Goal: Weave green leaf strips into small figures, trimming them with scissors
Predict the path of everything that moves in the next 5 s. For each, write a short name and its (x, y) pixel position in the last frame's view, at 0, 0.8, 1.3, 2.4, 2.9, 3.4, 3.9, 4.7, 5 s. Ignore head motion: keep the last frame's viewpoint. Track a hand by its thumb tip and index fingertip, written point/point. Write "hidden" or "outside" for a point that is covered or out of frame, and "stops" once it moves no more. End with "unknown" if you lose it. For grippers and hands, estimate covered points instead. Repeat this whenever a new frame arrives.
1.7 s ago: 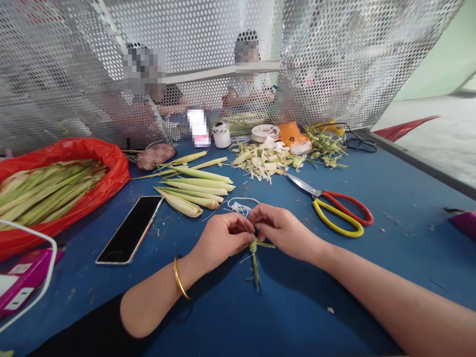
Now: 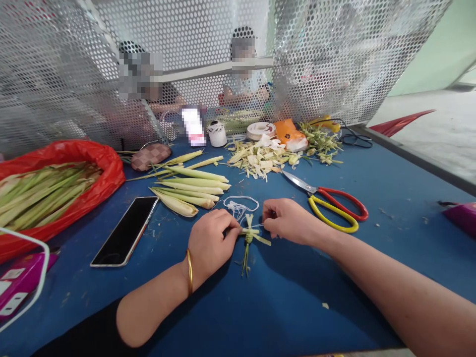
short thin white thread: (257, 227) (250, 221) (245, 222) (248, 226) hidden hidden hidden hidden (248, 223)
left hand: (239, 226)/(239, 234) (234, 228)/(236, 235) (234, 228)/(237, 234) (246, 224)/(245, 231) (248, 225)/(246, 224) (249, 224)/(249, 231) (250, 225)/(249, 230) (251, 221)/(249, 232) (246, 219)/(245, 223)
right hand: (270, 227)/(267, 227) (259, 220)/(252, 217) (250, 216)/(256, 226) (252, 223)/(257, 231) (244, 216)/(254, 225) (245, 217)/(250, 223) (244, 217)/(251, 226) (254, 218)/(247, 226) (253, 222)/(260, 229)

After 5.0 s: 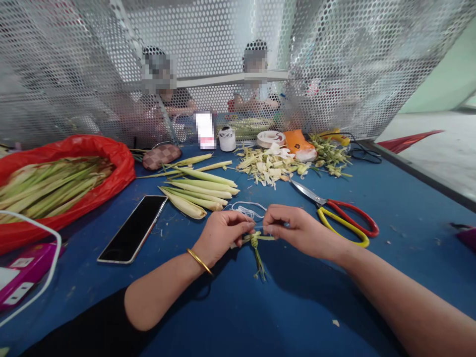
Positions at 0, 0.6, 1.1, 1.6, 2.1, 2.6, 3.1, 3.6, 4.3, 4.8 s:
short thin white thread: (258, 229) hidden hidden (258, 226) (260, 223) (260, 223) (257, 230) (261, 227) (242, 230) (243, 230)
left hand: (257, 224)/(255, 228) (251, 233)/(254, 235) (248, 224)/(249, 230) (251, 226)/(251, 231) (254, 229)/(251, 234) (255, 229)/(252, 236) (252, 230)/(252, 237) (249, 226)/(245, 231) (260, 227)/(249, 229) (259, 226)/(250, 231)
right hand: (264, 228)/(271, 236) (262, 229)/(250, 227) (262, 231)/(247, 226) (265, 222)/(265, 225) (264, 215)/(267, 218) (265, 218)/(268, 219) (266, 221)/(267, 221) (273, 214)/(276, 213) (262, 220)/(264, 222) (261, 224)/(258, 230)

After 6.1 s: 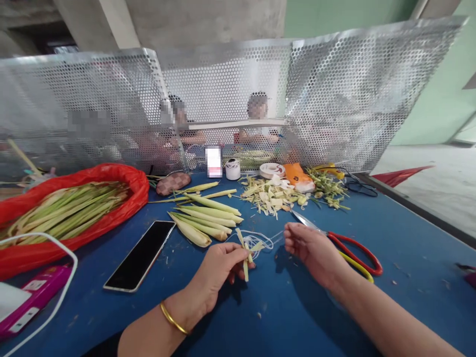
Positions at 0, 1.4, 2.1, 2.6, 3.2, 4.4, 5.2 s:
woven green leaf figure: (245, 256) (253, 177) (258, 194) (265, 201) (266, 202) (257, 195) (257, 196)
scissors with red and yellow handles: (335, 247) (316, 214) (303, 236) (305, 233) stops
left hand: (251, 249)/(251, 258) (264, 174)/(256, 184) (265, 187)/(259, 193) (273, 195)/(265, 202) (274, 195)/(265, 201) (262, 193)/(260, 194) (262, 194)/(260, 196)
right hand: (285, 222)/(286, 228) (307, 214)/(292, 207) (304, 217)/(281, 232) (298, 213)/(284, 228) (292, 217)/(295, 241) (297, 235)/(294, 237) (295, 237)/(295, 240)

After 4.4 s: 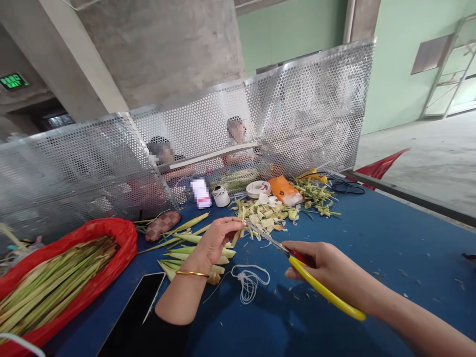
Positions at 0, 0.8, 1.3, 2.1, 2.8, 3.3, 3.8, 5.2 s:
woven green leaf figure: (241, 228) (240, 230) (239, 232) (240, 232) (243, 226) (244, 225) (247, 225) (252, 224)
left hand: (245, 225)/(245, 225) (245, 226)/(244, 228) (244, 227)/(241, 228) (243, 227)/(241, 228) (242, 221)/(240, 219) (238, 218)/(237, 218) (243, 218)/(243, 216) (249, 220)/(248, 216)
right hand: (286, 268)/(286, 269) (284, 271)/(287, 272) (282, 273)/(282, 267) (278, 274)/(287, 276) (278, 263)/(280, 254) (282, 271)/(278, 251) (282, 264)/(280, 247) (287, 258)/(281, 241)

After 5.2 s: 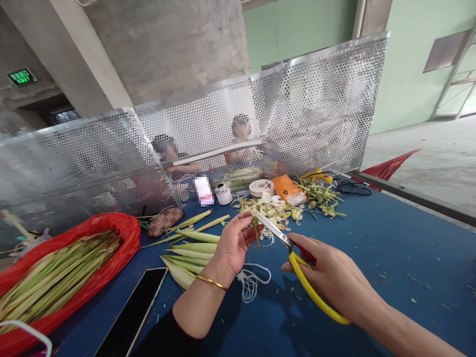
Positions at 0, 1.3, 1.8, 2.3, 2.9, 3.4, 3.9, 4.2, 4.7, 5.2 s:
woven green leaf figure: (255, 222) (257, 223) (244, 213) (246, 217) (247, 218) (247, 218) (249, 222) (252, 223) (253, 230) (257, 227)
scissors with red and yellow handles: (296, 256) (295, 263) (302, 256) (300, 257) (300, 258) (300, 259) (306, 254) (305, 255) (303, 259) (304, 254)
left hand: (252, 219)/(251, 214) (256, 220)/(252, 217) (242, 213)/(240, 206) (243, 216)/(242, 207) (246, 218)/(245, 208) (245, 216)/(242, 211) (249, 216)/(248, 215) (253, 222)/(250, 221) (254, 225)/(254, 225) (254, 225)/(256, 222)
right hand: (290, 258)/(284, 240) (283, 261)/(289, 268) (286, 263)/(290, 262) (285, 262)/(290, 270) (284, 263)/(288, 270) (283, 265)/(287, 272) (288, 263)/(285, 251) (290, 268)/(284, 256) (288, 264)/(285, 269) (290, 258)/(291, 258)

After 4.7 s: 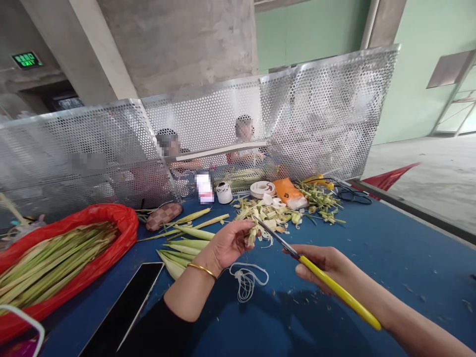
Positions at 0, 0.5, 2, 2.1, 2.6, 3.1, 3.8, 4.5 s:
woven green leaf figure: (254, 230) (258, 227) (249, 262) (249, 263) (244, 271) (246, 270) (243, 270) (246, 267)
scissors with red and yellow handles: (306, 262) (306, 257) (291, 328) stops
left hand: (255, 225)/(255, 225) (255, 225)/(257, 223) (237, 258)/(243, 262) (241, 261)/(247, 264) (245, 264)/(246, 270) (241, 262)/(249, 276) (249, 267)/(248, 273) (252, 267)/(253, 269)
right hand: (288, 266)/(285, 271) (290, 261)/(290, 260) (246, 267)/(250, 277) (246, 272)/(253, 288) (243, 283)/(252, 303) (246, 279)/(253, 302) (241, 285)/(241, 300) (258, 263)/(258, 265)

